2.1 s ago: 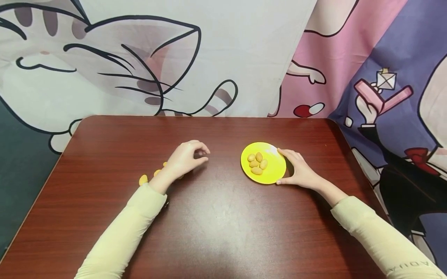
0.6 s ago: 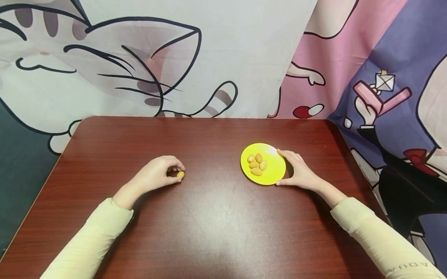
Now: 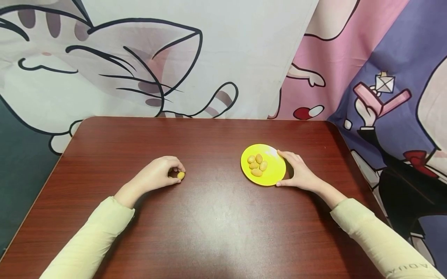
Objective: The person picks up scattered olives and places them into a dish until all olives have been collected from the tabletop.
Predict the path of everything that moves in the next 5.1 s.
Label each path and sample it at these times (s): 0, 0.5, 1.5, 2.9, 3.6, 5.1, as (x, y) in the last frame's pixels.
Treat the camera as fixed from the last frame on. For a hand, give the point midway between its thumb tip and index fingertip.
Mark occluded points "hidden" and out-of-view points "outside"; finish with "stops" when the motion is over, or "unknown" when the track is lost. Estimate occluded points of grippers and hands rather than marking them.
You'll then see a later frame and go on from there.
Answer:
yellow olive: (181, 175) (188, 169) (231, 163) (268, 172) stops
left hand: (180, 177) (187, 172) (232, 165) (270, 172) (268, 172) (234, 162)

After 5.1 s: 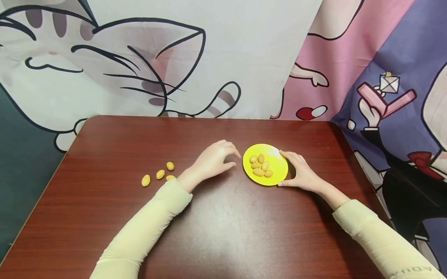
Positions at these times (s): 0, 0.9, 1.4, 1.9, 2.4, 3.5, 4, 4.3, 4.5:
yellow olive: (170, 166) (170, 166) (170, 166) (170, 166) (170, 166) (188, 157) (210, 155) (224, 155) (235, 156)
left hand: (236, 161) (188, 155) (173, 156) (168, 164) (170, 167) (188, 158) (212, 156) (225, 156) (236, 157)

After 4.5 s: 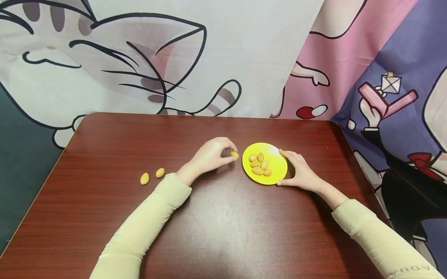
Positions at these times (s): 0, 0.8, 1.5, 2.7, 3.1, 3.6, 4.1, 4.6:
yellow olive: (235, 155) (263, 160) (271, 164) stops
left hand: (236, 156) (264, 162) (273, 164) (274, 166) (273, 165) (260, 162) (239, 161) (212, 160)

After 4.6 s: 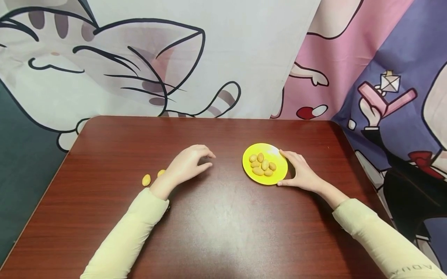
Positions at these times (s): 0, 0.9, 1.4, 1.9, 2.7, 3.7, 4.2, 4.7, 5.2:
yellow olive: (171, 178) (171, 178) (171, 178) (172, 178) (174, 172) (211, 154) (232, 151) (250, 153) (264, 152)
left hand: (212, 161) (177, 168) (170, 174) (170, 179) (172, 173) (210, 155) (232, 153) (250, 154) (265, 153)

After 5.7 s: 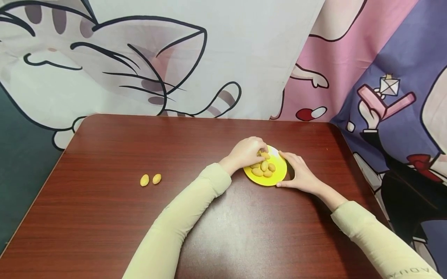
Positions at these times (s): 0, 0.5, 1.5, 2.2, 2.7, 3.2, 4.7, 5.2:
left hand: (267, 156) (267, 157) (262, 156) (237, 151) (217, 152) (195, 159) (158, 174) (155, 181)

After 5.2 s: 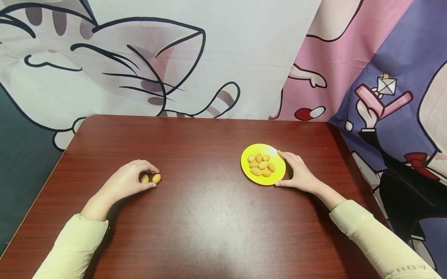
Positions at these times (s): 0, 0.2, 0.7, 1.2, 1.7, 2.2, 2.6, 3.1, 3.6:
yellow olive: (156, 178) (156, 178) (157, 177) (165, 171) (184, 165) (209, 163) (227, 160) (246, 156) (262, 154)
left hand: (155, 180) (155, 181) (155, 180) (163, 173) (182, 167) (208, 165) (227, 163) (246, 158) (263, 155)

